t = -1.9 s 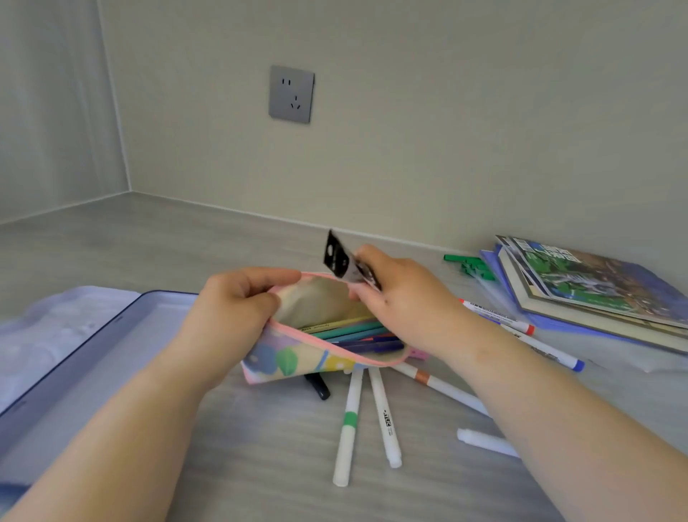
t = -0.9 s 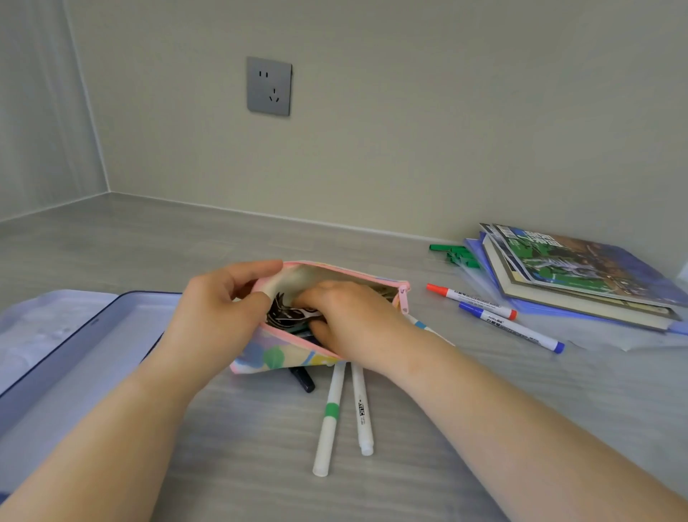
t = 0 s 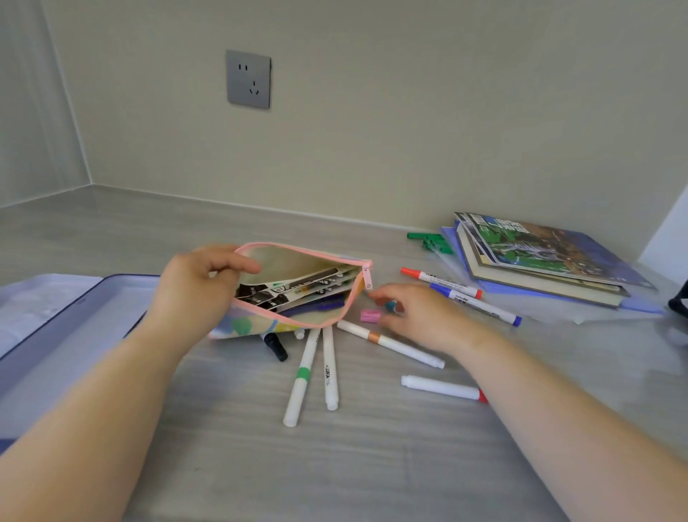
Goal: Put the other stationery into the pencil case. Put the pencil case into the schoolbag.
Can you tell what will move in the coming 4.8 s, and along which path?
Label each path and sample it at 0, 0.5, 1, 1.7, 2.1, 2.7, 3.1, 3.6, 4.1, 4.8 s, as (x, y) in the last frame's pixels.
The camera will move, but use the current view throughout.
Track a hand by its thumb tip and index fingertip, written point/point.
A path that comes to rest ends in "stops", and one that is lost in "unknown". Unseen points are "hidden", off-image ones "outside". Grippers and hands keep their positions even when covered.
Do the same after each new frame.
floral pencil case: (290, 299) (297, 296) (283, 293) (319, 268) (353, 293) (328, 291) (329, 294) (351, 292) (362, 295) (530, 296)
small pink sharpener: (370, 316) (369, 237) (298, 278) hidden hidden hidden hidden hidden hidden hidden
left hand: (231, 261)/(262, 264) (255, 277)/(268, 240) (243, 275)/(260, 238) (245, 228)/(267, 216) (398, 223)/(392, 235) (422, 260)/(416, 255) (377, 253)/(378, 259) (259, 247)/(269, 248) (300, 290)/(294, 249) (465, 239)/(465, 240)
right hand: (370, 314)/(361, 292) (358, 235)/(365, 241) (328, 246)/(322, 245) (394, 240)/(400, 253) (417, 270)/(410, 284) (423, 280)/(431, 290) (418, 285)/(431, 297) (428, 295)/(438, 300) (436, 295)/(442, 298) (521, 306)/(573, 298)

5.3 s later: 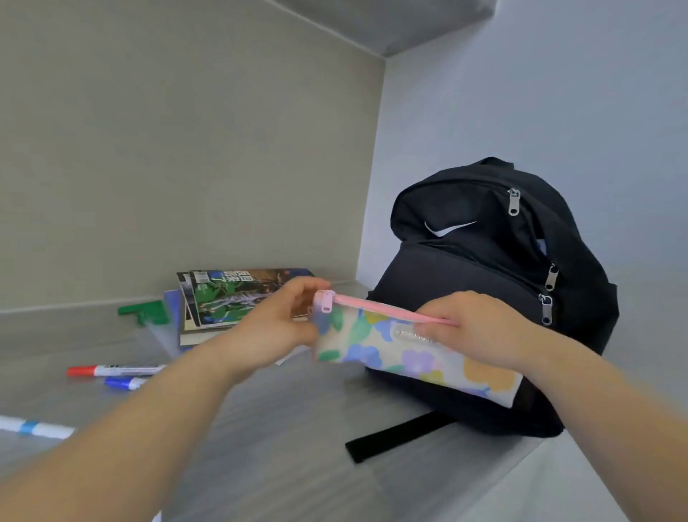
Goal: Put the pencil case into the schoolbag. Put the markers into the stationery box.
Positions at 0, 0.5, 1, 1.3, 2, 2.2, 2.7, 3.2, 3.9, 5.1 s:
floral pencil case: (414, 350) (523, 218) (469, 207) (444, 259) (447, 254) (439, 256) hidden hidden hidden hidden
black backpack: (495, 291) (495, 291) (504, 294) (499, 292) (478, 293) (476, 291) (482, 301) (484, 297) (450, 293) (450, 293)
white marker with orange band: (7, 514) (7, 514) (7, 514) (7, 514) (7, 514) (7, 514) (7, 514) (7, 514) (7, 514) outside
left hand: (326, 330)/(341, 292) (420, 272)/(434, 241) (417, 277)/(430, 275) (406, 276)/(417, 276) (403, 252)/(412, 250) (403, 253)/(409, 252) (407, 294)/(416, 291) (408, 269)/(409, 265) (162, 371)/(167, 383) outside
right hand: (409, 321)/(438, 343) (541, 214)/(527, 228) (486, 216)/(476, 219) (469, 269)/(487, 276) (464, 263)/(466, 260) (453, 266)/(459, 268) (437, 310)/(433, 318) (444, 289)/(449, 298) (272, 371)/(275, 389) outside

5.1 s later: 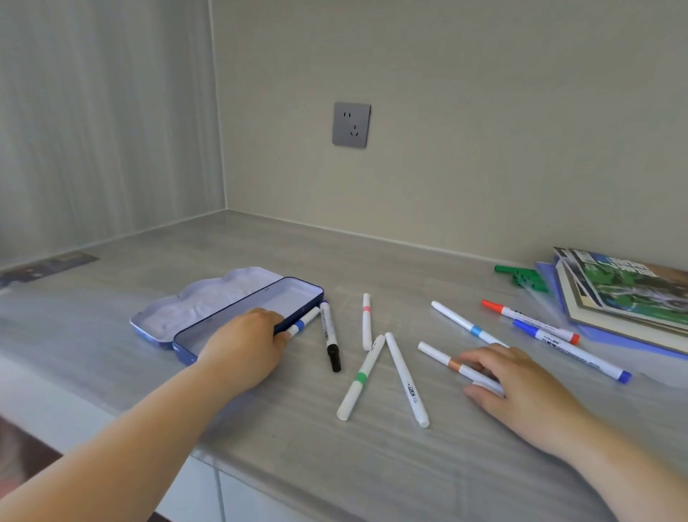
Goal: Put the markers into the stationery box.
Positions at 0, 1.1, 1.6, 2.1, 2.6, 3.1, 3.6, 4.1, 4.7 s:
blue tin stationery box: (231, 310) (290, 310) (280, 313) (282, 320) (289, 315) (304, 318) (311, 329) (309, 331) (319, 336)
white marker with orange band: (462, 369) (410, 218) (276, 214) (270, 269) (282, 327) hidden hidden hidden hidden
white marker with red band: hidden (432, 325) (374, 319) (327, 315) (288, 311) (340, 330) stops
plain white marker: (406, 379) (406, 379) (406, 379) (406, 379) (406, 379) (406, 379) (540, 387) (334, 338) (349, 341)
left hand: (286, 318)/(280, 332) (290, 344)/(275, 352) (289, 348)/(267, 273) (287, 355)/(251, 261) (285, 353)/(249, 259) (285, 358)/(271, 273) (287, 378)/(281, 280) (286, 373)/(284, 283) (285, 371)/(288, 285)
right hand: (454, 375)/(441, 350) (404, 226)/(416, 248) (272, 229)/(288, 244) (269, 275)/(291, 279) (294, 320)/(297, 312) (443, 311)/(456, 303) (549, 399)/(549, 393) (355, 329)/(338, 329) (495, 448)/(445, 430)

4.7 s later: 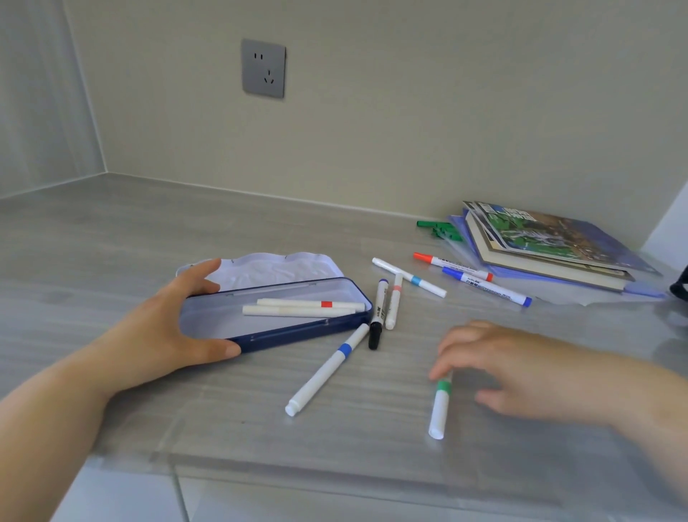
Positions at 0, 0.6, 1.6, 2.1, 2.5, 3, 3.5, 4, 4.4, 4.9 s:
blue tin stationery box: (271, 307) (273, 306) (274, 302) (273, 301) (276, 297) (280, 302) (275, 302) (316, 298) (321, 292) (306, 300)
white marker with green band: (441, 403) (305, 386) (299, 319) (299, 319) (299, 319) (299, 319) hidden hidden hidden hidden
white marker with dark blue band: (327, 369) (295, 384) (291, 310) (291, 310) (291, 310) (291, 310) (291, 310) (291, 310) (291, 310) hidden
marker with black cap: (378, 313) (378, 313) (378, 313) (388, 282) (386, 263) (333, 263) (327, 322) stops
white marker with pink band: (393, 301) (393, 301) (393, 301) (380, 287) (378, 268) (346, 289) (305, 315) stops
white marker with light blue band: (409, 278) (409, 278) (409, 278) (409, 278) (384, 262) (321, 257) (305, 297) stops
marker with red cap: (453, 267) (453, 267) (453, 267) (453, 267) (453, 267) (453, 267) (453, 267) (453, 267) (426, 253) (309, 277)
marker with blue cap: (487, 286) (487, 286) (487, 286) (487, 286) (487, 286) (487, 286) (487, 286) (463, 283) (439, 258) (332, 278)
left hand: (237, 351)/(226, 254) (238, 347)/(217, 247) (243, 348)/(226, 254) (242, 350)/(227, 259) (238, 357)/(235, 264) (250, 349)/(236, 259) (247, 349)/(233, 257) (276, 347)/(278, 264) (274, 348)/(282, 259) (275, 343)/(276, 261)
right hand: (455, 379)/(411, 374) (329, 347)/(313, 349) (363, 271)/(373, 248) (403, 299)/(400, 290) (397, 273)/(395, 269) (337, 271)/(327, 269) (296, 298)/(294, 261) (478, 296)/(470, 284) (456, 263)/(448, 262) (349, 278)/(324, 274)

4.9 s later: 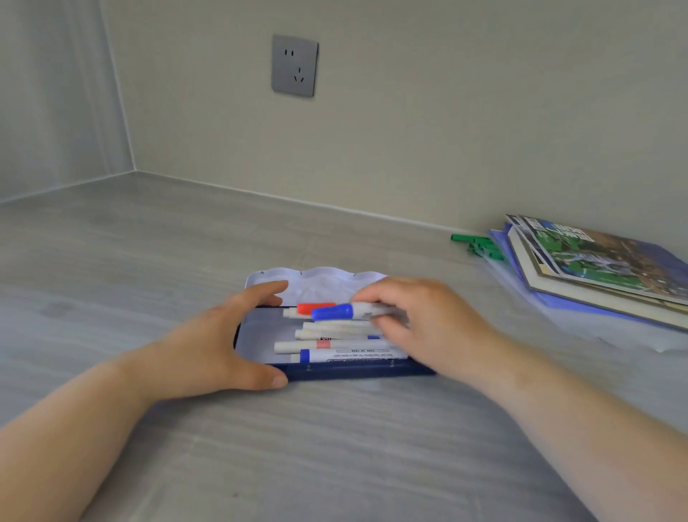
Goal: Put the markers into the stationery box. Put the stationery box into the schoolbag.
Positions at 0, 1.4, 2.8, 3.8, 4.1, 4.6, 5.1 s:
blue tin stationery box: (323, 332) (338, 320) (330, 336) (519, 315) outside outside outside
marker with red cap: (328, 308) (341, 325) hidden hidden hidden hidden hidden
marker with blue cap: (355, 311) (343, 343) hidden hidden hidden hidden hidden
left hand: (284, 380)/(291, 285) (255, 237)/(245, 210) (323, 349)/(298, 272) (549, 310)/(508, 241) outside outside outside
right hand: (374, 307)/(346, 301) (449, 245)/(436, 239) (349, 332)/(344, 300) (561, 385)/(565, 335) outside unknown

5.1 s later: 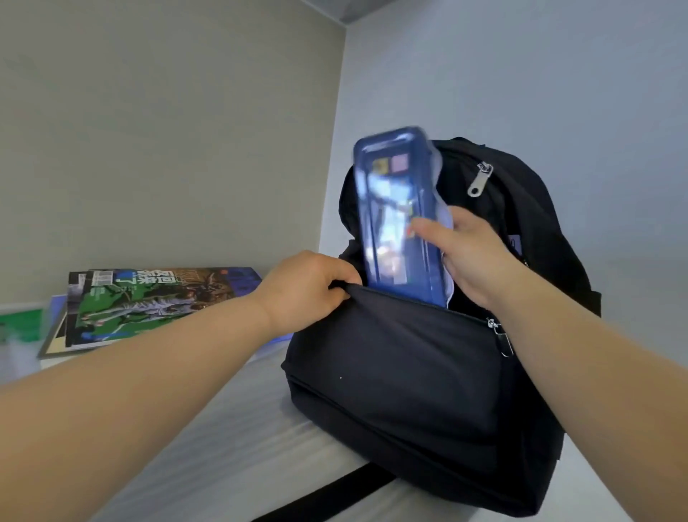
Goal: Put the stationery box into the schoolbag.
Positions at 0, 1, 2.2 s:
blue tin stationery box: (400, 215) (402, 257) hidden
black backpack: (441, 334) (438, 323) (452, 321)
left hand: (340, 286)/(361, 291) (335, 264)/(351, 236) (361, 275)/(364, 267)
right hand: (406, 225)/(404, 219) (413, 282)/(386, 246) (421, 291)/(418, 301)

